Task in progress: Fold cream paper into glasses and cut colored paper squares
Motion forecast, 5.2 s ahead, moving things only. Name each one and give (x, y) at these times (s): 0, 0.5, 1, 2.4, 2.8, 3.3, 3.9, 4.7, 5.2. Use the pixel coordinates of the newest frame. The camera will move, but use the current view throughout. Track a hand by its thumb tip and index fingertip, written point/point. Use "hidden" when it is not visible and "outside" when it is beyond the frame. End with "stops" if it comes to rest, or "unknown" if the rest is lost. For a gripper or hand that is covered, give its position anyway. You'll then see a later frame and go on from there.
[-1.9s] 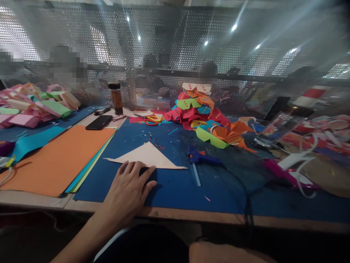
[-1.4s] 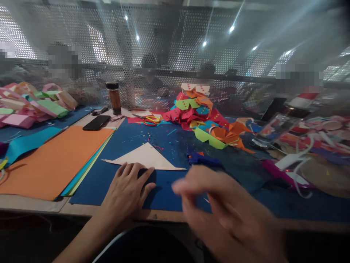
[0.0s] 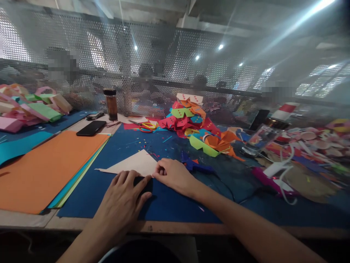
left hand: (150, 191)/(153, 176) (149, 191)/(152, 176) (148, 191)/(152, 176) (131, 189)/(134, 175) (125, 193)/(130, 181) (118, 195)/(124, 180) stops
right hand: (155, 174)/(158, 176) (166, 174)/(167, 176) (172, 173)/(174, 177) (163, 178)/(160, 181) (163, 178)/(160, 181) (163, 179)/(160, 181) (167, 179)/(165, 182) (171, 175)/(171, 180) (176, 174)/(169, 176)

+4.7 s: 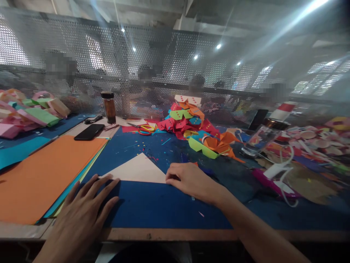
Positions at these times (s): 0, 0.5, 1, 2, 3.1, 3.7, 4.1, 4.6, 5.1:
left hand: (114, 199)/(120, 183) (114, 199)/(120, 184) (113, 200)/(119, 182) (114, 196)/(119, 180) (125, 178)/(125, 181) (125, 181)/(122, 188) (124, 180)/(122, 184) (122, 180)/(120, 183) (118, 179)/(119, 181)
right hand: (169, 179)/(169, 184) (174, 178)/(168, 180) (180, 180)/(168, 180) (158, 183)/(159, 182) (163, 180)/(162, 184) (156, 185)/(159, 187) (156, 183)/(160, 185) (157, 183)/(160, 184) (158, 181)/(160, 184)

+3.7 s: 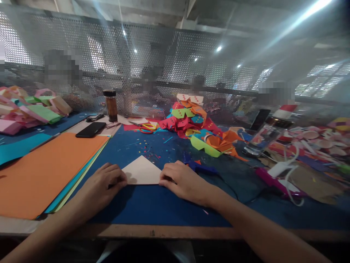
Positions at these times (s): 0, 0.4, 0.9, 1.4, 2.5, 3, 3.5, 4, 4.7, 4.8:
left hand: (127, 178)/(125, 185) (127, 177)/(124, 181) (124, 177)/(122, 181) (120, 176)/(122, 179) (120, 180)/(124, 186) (128, 198)/(134, 184) (137, 201)/(135, 185) (138, 200)/(140, 184) (143, 202)/(145, 184) (143, 201)/(144, 184)
right hand: (159, 183)/(162, 185) (159, 181)/(163, 183) (160, 181)/(163, 182) (161, 179)/(163, 181) (162, 180)/(166, 181) (162, 180)/(167, 182) (163, 180)/(168, 182) (164, 180)/(169, 182) (167, 180)/(173, 183) (168, 180)/(173, 183)

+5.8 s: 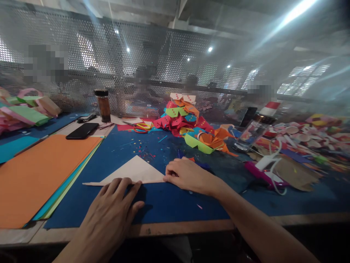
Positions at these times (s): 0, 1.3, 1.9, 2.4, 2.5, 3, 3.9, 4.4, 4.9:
left hand: (139, 198)/(143, 184) (140, 196)/(146, 182) (141, 195)/(146, 181) (141, 196)/(145, 183) (141, 197)/(145, 183) (141, 196)/(145, 181) (142, 197)/(146, 182) (140, 199)/(144, 182) (128, 202)/(135, 187)
right hand: (164, 178)/(171, 181) (164, 179)/(175, 183) (167, 171)/(170, 173) (145, 197)/(143, 183) (146, 198)/(143, 183) (156, 194)/(152, 183) (174, 185)/(170, 181) (161, 189)/(155, 185) (161, 189)/(156, 186)

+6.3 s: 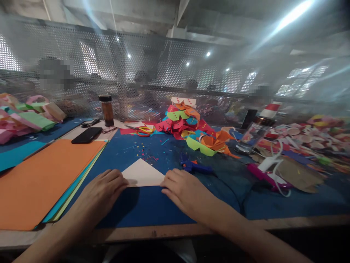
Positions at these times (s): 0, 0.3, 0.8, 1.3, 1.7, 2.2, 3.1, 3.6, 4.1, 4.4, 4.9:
left hand: (127, 184)/(128, 189) (126, 182)/(128, 187) (125, 182)/(125, 189) (127, 184)/(126, 190) (128, 183)/(125, 189) (128, 181)/(125, 185) (119, 183)/(124, 189) (128, 197)/(132, 187) (129, 201)/(134, 194) (135, 204)/(138, 189) (143, 206)/(143, 187)
right hand: (164, 191)/(163, 191) (161, 189)/(162, 187) (160, 184)/(161, 185) (160, 185)/(161, 185) (159, 185)/(162, 186) (159, 182)/(163, 184) (160, 182)/(163, 182) (161, 182)/(162, 183) (161, 183)/(157, 185) (162, 183)/(157, 186) (161, 183)/(155, 184)

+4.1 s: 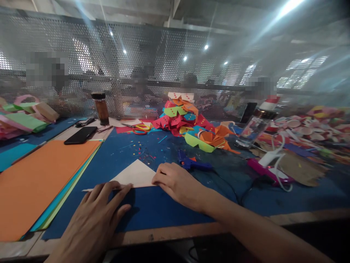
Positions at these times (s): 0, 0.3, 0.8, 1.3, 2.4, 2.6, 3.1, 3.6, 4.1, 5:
left hand: (125, 203)/(131, 195) (131, 206)/(134, 190) (139, 208)/(139, 188) (143, 211)/(139, 188) (142, 213)/(139, 187) (142, 214)/(139, 187) (130, 216)/(130, 190) (119, 218)/(119, 191) (98, 220)/(103, 191) (122, 183)/(124, 188)
right hand: (158, 183)/(154, 185) (160, 183)/(154, 186) (158, 183)/(152, 184) (152, 194)/(139, 187) (181, 191)/(170, 186) (166, 195)/(157, 186) (156, 198)/(150, 188) (158, 198)/(151, 189) (158, 196)/(151, 188) (153, 188)/(154, 186)

